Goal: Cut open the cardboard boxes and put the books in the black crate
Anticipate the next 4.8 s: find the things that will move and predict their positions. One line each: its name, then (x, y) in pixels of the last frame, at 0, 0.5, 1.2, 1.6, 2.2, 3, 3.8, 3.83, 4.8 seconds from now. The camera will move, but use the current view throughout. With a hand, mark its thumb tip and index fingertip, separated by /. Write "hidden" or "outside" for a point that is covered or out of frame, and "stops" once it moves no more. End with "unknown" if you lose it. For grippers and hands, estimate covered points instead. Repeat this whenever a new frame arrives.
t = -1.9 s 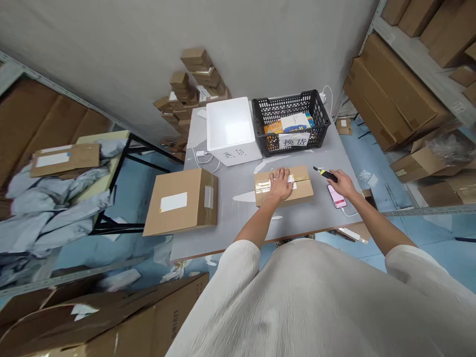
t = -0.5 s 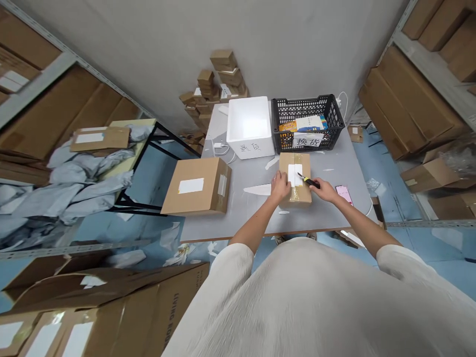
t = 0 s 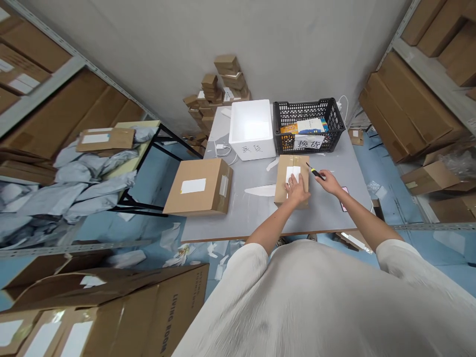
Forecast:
small taped cardboard box: (292, 179) (288, 182) (282, 187) stops
black and yellow utility knife: (316, 173) (313, 176) (322, 183) (317, 182) (320, 188) (322, 189) (321, 187) (320, 187) (329, 189)
left hand: (309, 195)/(301, 175) (288, 200)/(297, 179) (299, 205)/(302, 186) (298, 205)/(301, 187) (298, 205)/(301, 188) (296, 186)/(298, 171) (298, 184)/(297, 173) (298, 184)/(297, 173) (283, 198)/(281, 185)
right hand: (315, 177)/(316, 176) (311, 180)/(314, 181) (321, 187)/(323, 188) (319, 183)/(317, 183) (321, 193)/(322, 195) (322, 192)/(317, 188) (319, 193)/(316, 186) (319, 193)/(316, 186) (325, 194)/(328, 192)

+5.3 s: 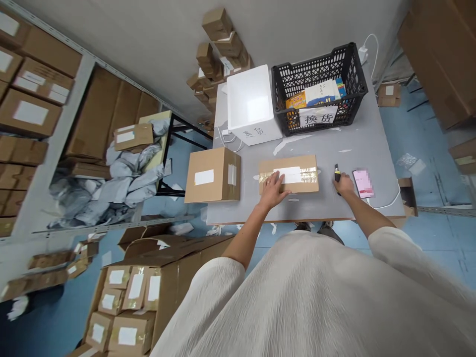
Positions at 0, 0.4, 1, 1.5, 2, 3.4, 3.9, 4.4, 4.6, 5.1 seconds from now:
black and yellow utility knife: (338, 177) (335, 189) stops
white foam wrapping sheet: hidden hidden hidden (281, 182) (281, 182) (281, 182) (281, 182) (281, 182) (281, 182) (296, 173)
yellow-green children's book: hidden hidden hidden hidden hidden (277, 179) (277, 179) (277, 179) (277, 179) (294, 173)
left hand: (289, 191)/(285, 175) (286, 186)/(286, 175) (273, 182)/(262, 167) (274, 183)/(272, 175) (263, 185)/(265, 189) (272, 204)/(262, 181) (270, 204)/(263, 183) (276, 204)/(275, 195) (276, 204)/(275, 194) (277, 206)/(271, 196)
right hand: (334, 181)/(340, 177) (323, 170)/(324, 164) (317, 162)/(322, 149) (312, 153)/(314, 150) (310, 156)/(313, 153) (317, 161)/(321, 148) (338, 165)/(345, 157) (301, 174)/(297, 171) (296, 179)/(289, 177) (293, 182)/(287, 182)

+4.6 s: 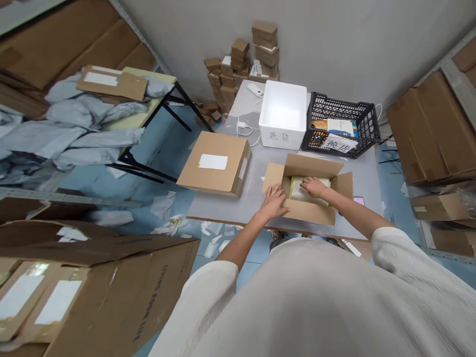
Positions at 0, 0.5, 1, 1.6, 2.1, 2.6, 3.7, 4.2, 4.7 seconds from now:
small taped cardboard box: (309, 190) (311, 192) (309, 193) (306, 190) (301, 191) (297, 189) (298, 190) (301, 189) (305, 189)
white foam wrapping sheet: (306, 190) (313, 185) (310, 185) (308, 184) (353, 149) hidden (345, 191) (343, 200) (343, 200)
yellow-green children's book: (292, 186) (309, 186) (325, 185) (302, 175) (384, 139) hidden (357, 196) (352, 198) (352, 198)
left hand: (289, 211)/(289, 200) (289, 212)/(285, 201) (288, 211)/(284, 200) (285, 208)/(282, 200) (283, 207)/(280, 199) (281, 206)/(278, 197) (282, 207)/(279, 197) (280, 195)/(271, 178) (285, 190)/(285, 185)
right hand: (309, 191)/(301, 188) (298, 194)/(290, 192) (292, 192)/(290, 193) (318, 174)/(312, 172) (384, 152)/(386, 153) unknown

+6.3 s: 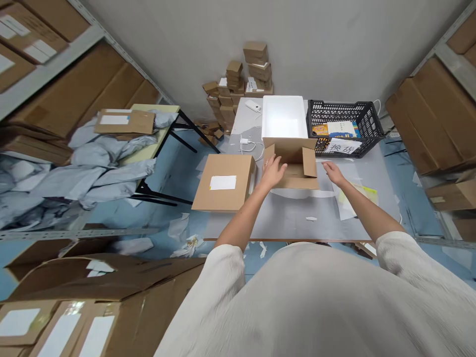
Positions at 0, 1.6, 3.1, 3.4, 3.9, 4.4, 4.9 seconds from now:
white foam wrapping sheet: (353, 201) (344, 189) (291, 157) (292, 160) (289, 158) (291, 165) (286, 166)
left hand: (287, 164)/(283, 158) (346, 200)/(344, 189) (292, 168)/(297, 165) (287, 168)/(289, 166) (285, 166)/(286, 160) (284, 167)/(294, 160) (329, 172)/(338, 170)

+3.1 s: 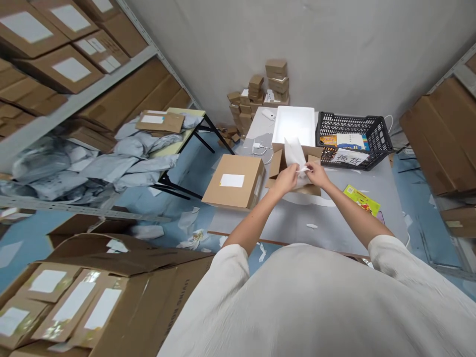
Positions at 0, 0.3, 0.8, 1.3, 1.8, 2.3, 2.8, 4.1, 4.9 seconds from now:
white foam wrapping sheet: (297, 163) (297, 166) (295, 164) (296, 170) (292, 171) stops
yellow-green children's book: (361, 201) (361, 201) (361, 201) (361, 201) (361, 201) (357, 201) (354, 200) (330, 217) (330, 218)
left hand: (296, 173)/(300, 170) (291, 172)/(294, 171) (289, 171)/(291, 165) (289, 171)/(298, 166) (332, 180)/(341, 179) (348, 210)/(352, 208) (347, 214)/(352, 211) (322, 222)/(322, 217) (325, 230)/(324, 225)
right hand: (304, 170)/(302, 168) (306, 174)/(308, 167) (299, 179)/(298, 172) (306, 171)/(298, 169) (345, 186)/(339, 184) (363, 215)/(358, 211) (364, 219)/(357, 213) (342, 226)/(340, 219) (340, 223)/(342, 221)

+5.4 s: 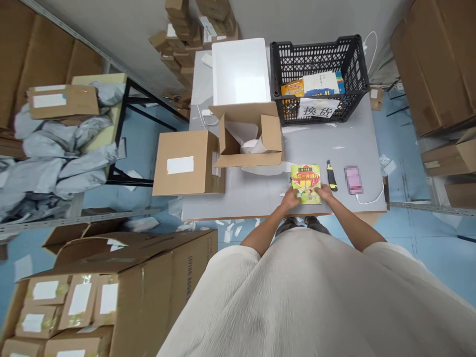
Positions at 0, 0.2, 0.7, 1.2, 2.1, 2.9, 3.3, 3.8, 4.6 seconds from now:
yellow-green children's book: (306, 184) (306, 185) (315, 178) (297, 185) (300, 186) (295, 186) (294, 188) (301, 187) (320, 151)
left hand: (299, 199)/(299, 193) (299, 200)/(299, 193) (306, 186)/(309, 184) (288, 191)/(287, 185) (292, 196)/(292, 191) (288, 195)/(287, 195) (288, 198)/(286, 196) unknown
right hand: (315, 189)/(315, 187) (314, 189)/(315, 187) (318, 182)/(318, 179) (312, 190)/(309, 186) (309, 187)/(313, 189) (309, 192)/(307, 189) (308, 196)/(308, 192) (311, 195)/(311, 195) (333, 172)/(335, 164)

